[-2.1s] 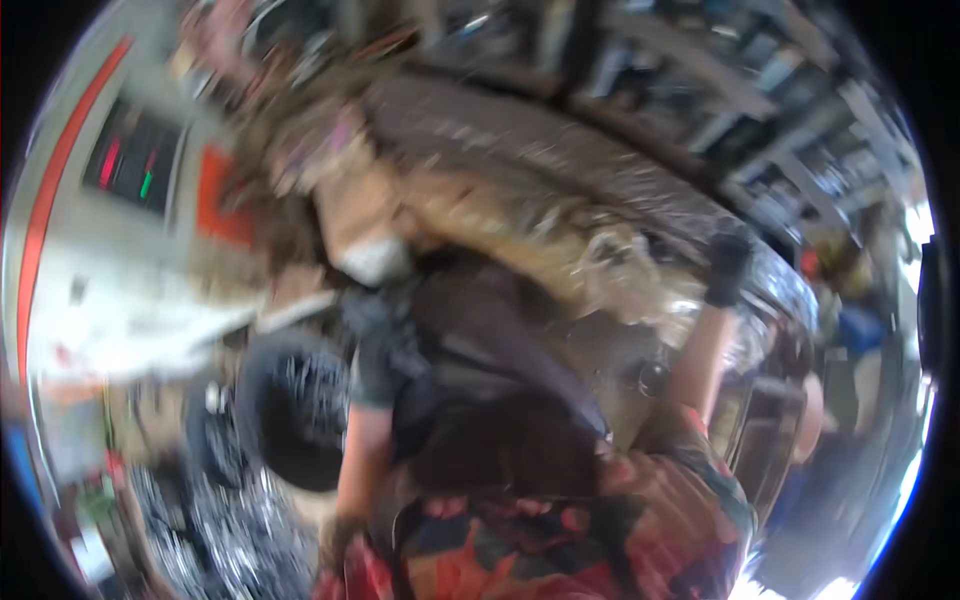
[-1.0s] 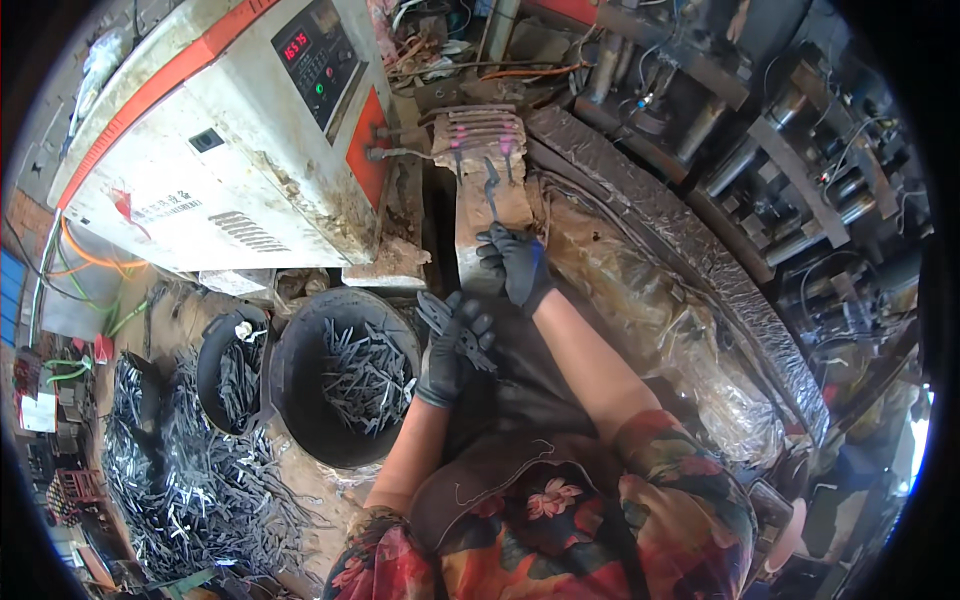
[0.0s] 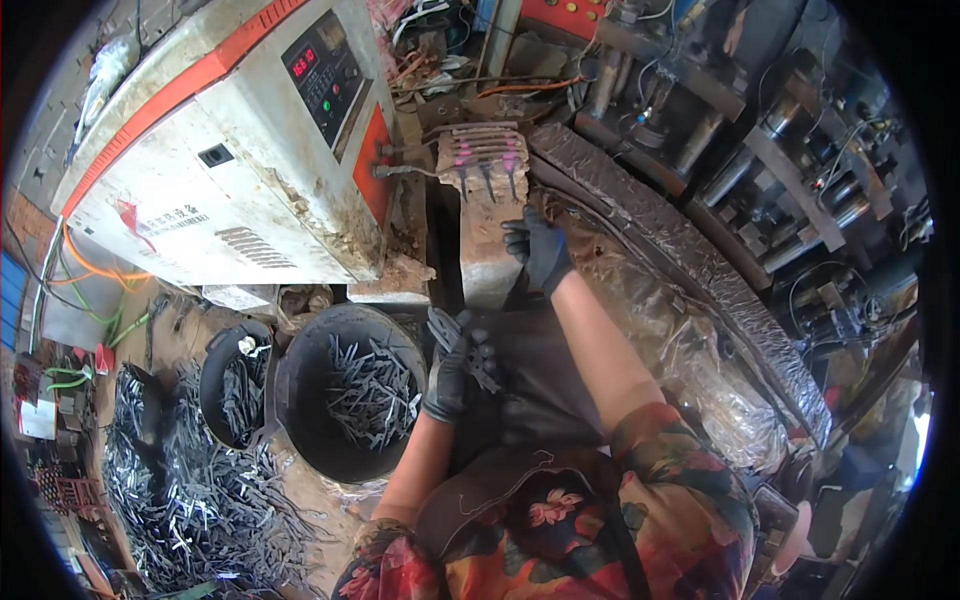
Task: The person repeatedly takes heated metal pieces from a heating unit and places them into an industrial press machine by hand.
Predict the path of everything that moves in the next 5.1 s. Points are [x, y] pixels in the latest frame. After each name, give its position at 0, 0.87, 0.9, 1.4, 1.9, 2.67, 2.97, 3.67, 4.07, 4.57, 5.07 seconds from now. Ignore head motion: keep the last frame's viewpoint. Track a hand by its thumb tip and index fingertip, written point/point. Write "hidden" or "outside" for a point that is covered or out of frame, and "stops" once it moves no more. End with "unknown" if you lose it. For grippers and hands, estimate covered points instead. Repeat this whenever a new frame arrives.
bunch of metal plier blanks: [461, 348] [448, 338] [455, 336] [439, 334] [461, 327] [448, 324] [447, 315] [476, 333] [494, 344] [469, 349] [464, 347]
curved metal plier blank: [510, 174] [727, 218] [741, 221] [720, 204] [757, 219] hidden hidden hidden hidden hidden hidden
curved metal plier blank: hidden hidden hidden hidden hidden hidden hidden hidden hidden [527, 312] [521, 225]
left hand: [462, 339]/[464, 317] [459, 338]/[466, 340] [462, 337]/[469, 339] [466, 335]/[479, 320] [473, 332]/[482, 313] [455, 317]/[464, 322] [461, 318]/[469, 303] [499, 325]/[520, 319] [501, 339]/[504, 315] [474, 337]/[481, 319] [466, 340]/[475, 328]
right hand: [523, 202]/[500, 225] [706, 235]/[692, 234] [717, 231]/[704, 230] [722, 214]/[720, 211] [698, 340]/[688, 345] [822, 341]/[804, 334] [823, 327]/[814, 320] [805, 404]/[808, 408] [573, 354]/[562, 343] [556, 280]/[540, 292] [535, 257]/[517, 262]

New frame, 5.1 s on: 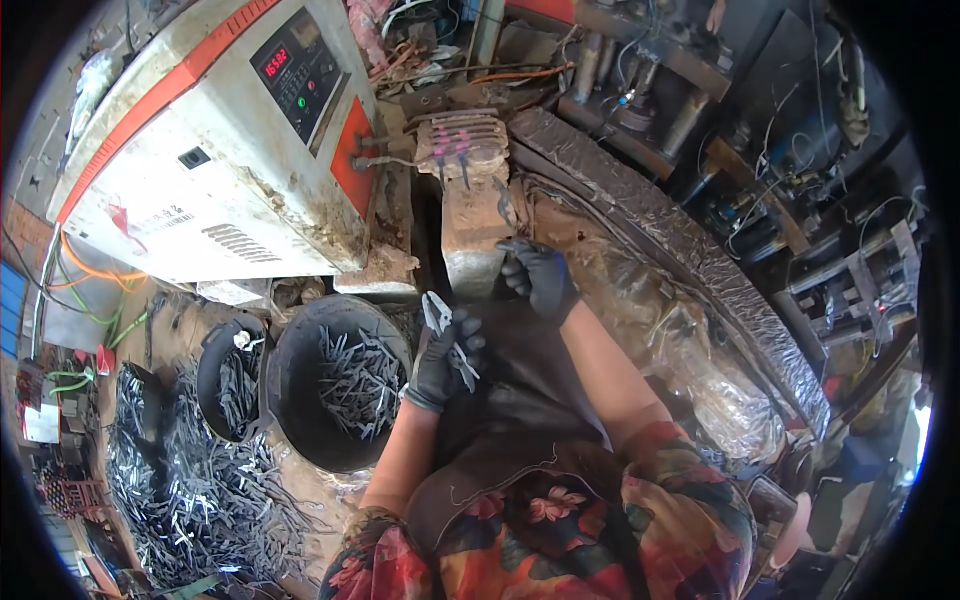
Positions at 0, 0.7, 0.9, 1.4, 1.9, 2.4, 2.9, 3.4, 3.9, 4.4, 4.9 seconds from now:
bunch of metal plier blanks: [449, 334] [450, 335] [446, 335] [446, 333] [459, 315] [462, 308] [459, 308] [450, 308] [468, 310] hidden hidden
curved metal plier blank: [441, 160] [441, 160] [441, 160] [465, 230] [824, 307] [835, 313] [841, 325] [841, 325] [841, 325] hidden hidden
curved metal plier blank: [504, 210] [493, 162] stops
left hand: [451, 327]/[461, 315] [452, 327]/[463, 316] [449, 328]/[459, 316] [453, 327]/[463, 318] [463, 327]/[474, 322] [469, 318]/[483, 305] [462, 317]/[478, 306] [458, 320]/[470, 313] [471, 319]/[479, 324] [503, 330]/[495, 326] [449, 325]/[458, 328]
right hand: [521, 242]/[503, 249] [505, 187]/[488, 200] [472, 195]/[454, 212] [490, 243]/[472, 251] [791, 321]/[777, 317] [815, 310]/[804, 304] [817, 360]/[811, 353] [766, 404]/[750, 422] [764, 288]/[750, 288] [638, 197]/[621, 199] [787, 373]/[787, 358]

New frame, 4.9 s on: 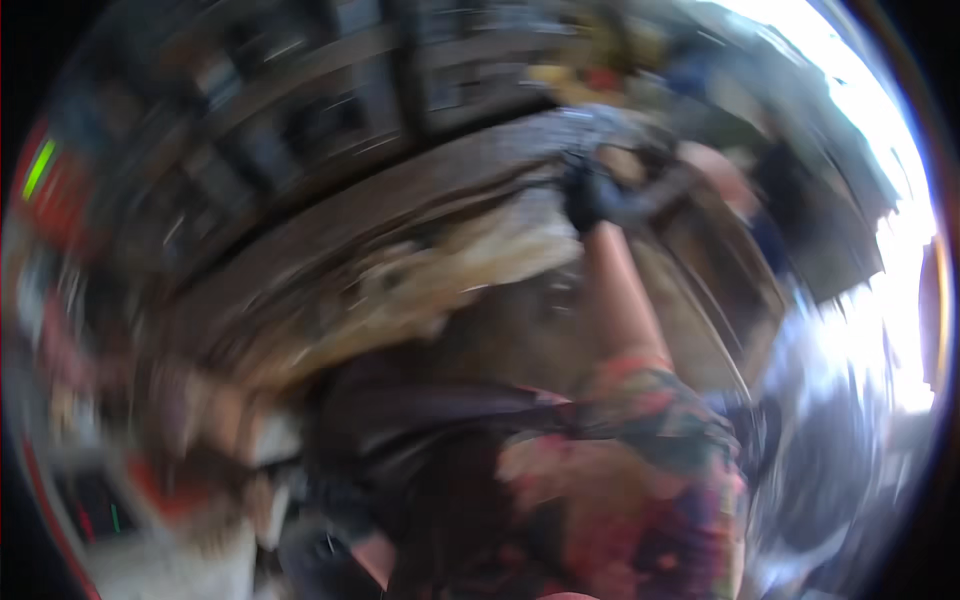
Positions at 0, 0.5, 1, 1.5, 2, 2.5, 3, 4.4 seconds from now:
bunch of metal plier blanks: hidden hidden [328, 464] [327, 484] [331, 479] [325, 477] [323, 476] [317, 470]
curved metal plier blank: [204, 378] [204, 378] [204, 378] [204, 378] [204, 378] [206, 380] hidden [369, 108]
curved metal plier blank: hidden hidden [298, 478] [248, 442] [209, 421] [193, 410] stops
left hand: [322, 471]/[329, 466] [332, 442]/[341, 430] [337, 452]/[324, 439] [320, 474]/[312, 458] [332, 462]/[327, 450] [332, 462]/[328, 449] [339, 462]/[335, 450] [329, 449]/[324, 431]
right hand: [585, 153]/[568, 145] [462, 217]/[451, 229] [361, 455]/[370, 456] [301, 425]/[311, 435] [247, 408]/[256, 421] [235, 376]/[250, 401] [276, 371]/[275, 392] [431, 202]/[428, 221]

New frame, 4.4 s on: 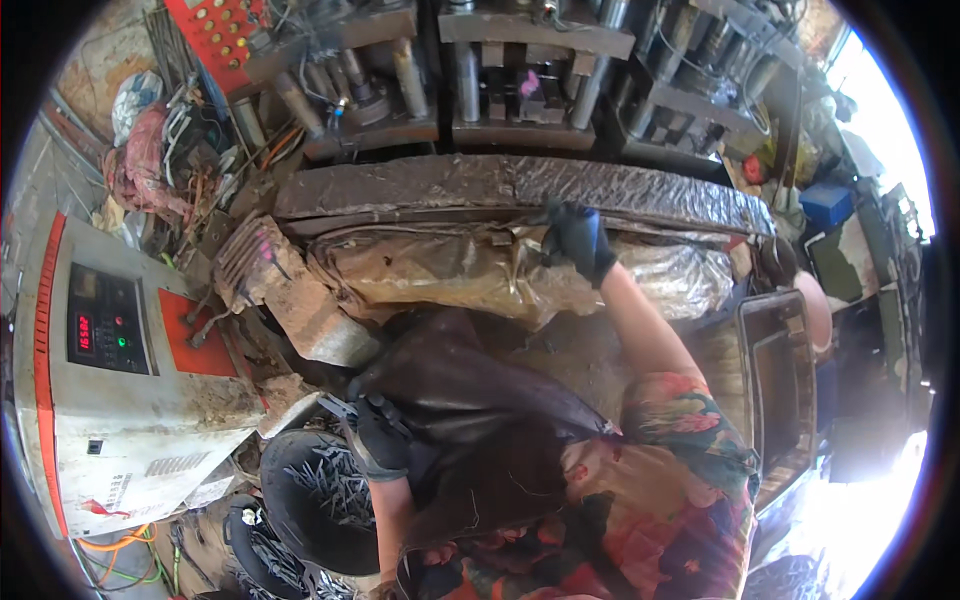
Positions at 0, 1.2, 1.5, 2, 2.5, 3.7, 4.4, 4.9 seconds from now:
bunch of metal plier blanks: [343, 412] [352, 392] [350, 390] [369, 391] [392, 391] [348, 431] stops
curved metal plier blank: hidden [697, 140] [691, 121] hidden hidden hidden hidden hidden
curved metal plier blank: hidden hidden hidden hidden [391, 376] [299, 306] [270, 268] [270, 270]
left hand: [365, 396]/[365, 377] [375, 374]/[382, 370] [368, 376]/[372, 367] [370, 375]/[377, 362] [410, 390]/[412, 362] [341, 425]/[354, 406] stops
right hand: [555, 199]/[545, 215] [710, 139]/[688, 148] [701, 121]/[686, 117] [785, 265]/[787, 265] [442, 314]/[434, 322] [334, 320]/[329, 336] [289, 278]/[292, 302] [293, 256]/[301, 291]

